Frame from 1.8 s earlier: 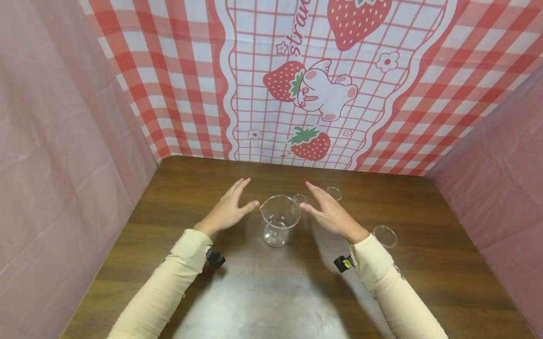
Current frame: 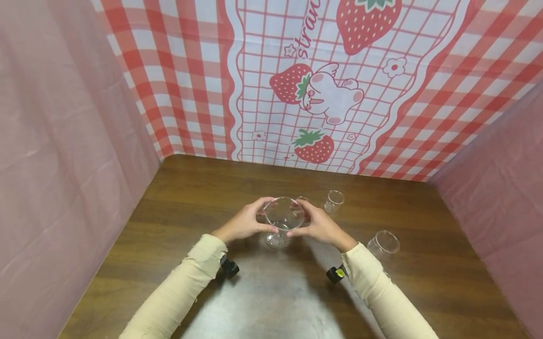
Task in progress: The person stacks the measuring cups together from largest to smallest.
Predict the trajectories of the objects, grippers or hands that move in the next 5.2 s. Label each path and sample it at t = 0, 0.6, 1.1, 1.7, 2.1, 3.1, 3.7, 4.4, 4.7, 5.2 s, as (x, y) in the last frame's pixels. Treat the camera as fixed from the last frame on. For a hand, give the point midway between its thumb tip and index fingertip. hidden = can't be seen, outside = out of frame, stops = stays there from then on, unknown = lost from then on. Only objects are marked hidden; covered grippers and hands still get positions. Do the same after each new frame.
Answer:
large glass beaker: (282, 222) (286, 224) (292, 231) (298, 240) stops
left hand: (282, 214) (287, 216) (293, 223) (298, 232) (299, 235) stops
right hand: (294, 217) (299, 219) (305, 228) (311, 236) (312, 239) (308, 240) (309, 241) (309, 241) (310, 240) (321, 236)

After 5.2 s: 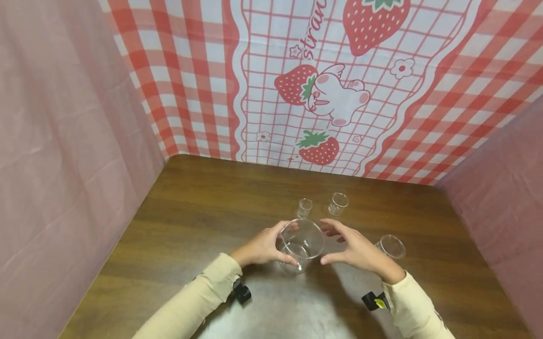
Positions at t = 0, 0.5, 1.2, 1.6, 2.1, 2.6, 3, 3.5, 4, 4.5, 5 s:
right hand: (324, 239) (347, 224) (370, 219) (379, 223) (387, 232) (387, 242) (387, 247) (390, 248) (390, 244) (388, 237) (389, 234)

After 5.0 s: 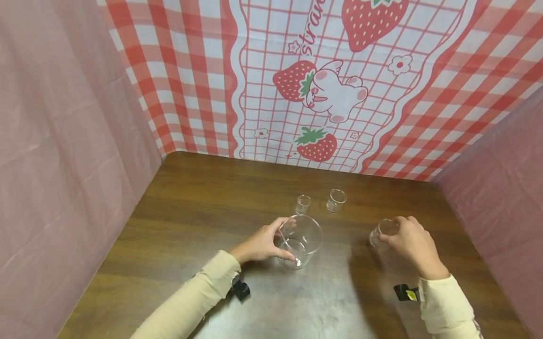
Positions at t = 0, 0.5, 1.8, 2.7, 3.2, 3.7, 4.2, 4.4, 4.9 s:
medium glass beaker: (384, 234) (382, 231) (369, 217) (361, 211) (349, 209) (341, 209) (337, 211) (335, 212) (328, 215)
right hand: (387, 229) (383, 227) (371, 211) (362, 206) (352, 204) (343, 205) (338, 206) (336, 207) (329, 210)

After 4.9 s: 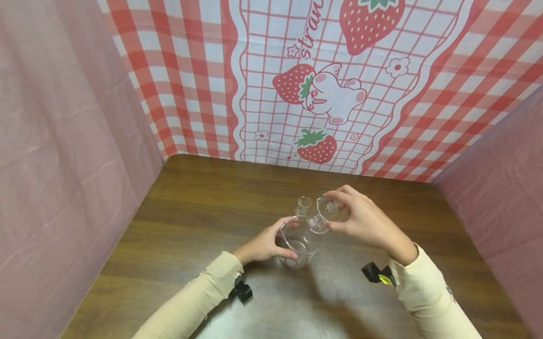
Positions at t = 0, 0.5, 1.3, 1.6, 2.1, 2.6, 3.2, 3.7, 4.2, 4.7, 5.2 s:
medium glass beaker: (327, 215) (321, 218) (312, 225) (312, 227) (308, 231) (306, 234) (303, 236) (300, 238) (298, 238) (297, 240) (295, 241)
right hand: (329, 210) (323, 214) (314, 221) (313, 223) (310, 227) (308, 228) (305, 233) (304, 235) (301, 236) (301, 237) (297, 241)

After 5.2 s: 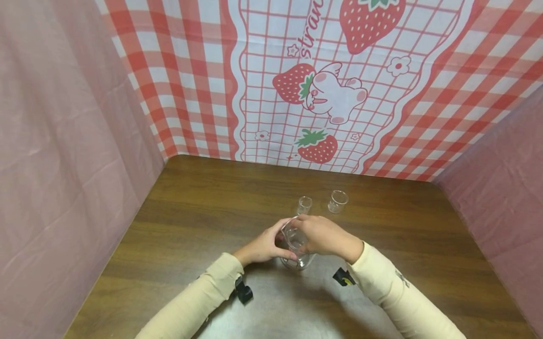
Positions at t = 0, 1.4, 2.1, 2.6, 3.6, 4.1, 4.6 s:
right hand: (298, 241) (299, 244) (298, 244) (297, 240) (295, 235) (299, 226) (308, 219)

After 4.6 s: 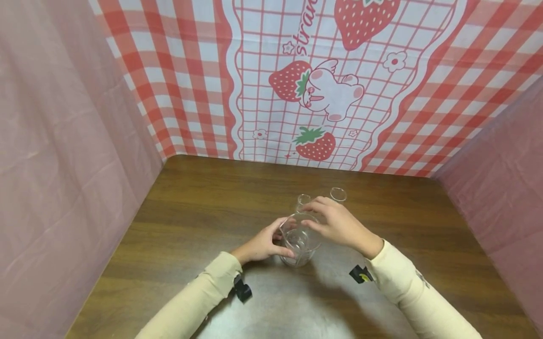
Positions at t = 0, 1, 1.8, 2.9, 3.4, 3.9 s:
right hand: (306, 216) (319, 219) (322, 218) (328, 201) (331, 198) (335, 194)

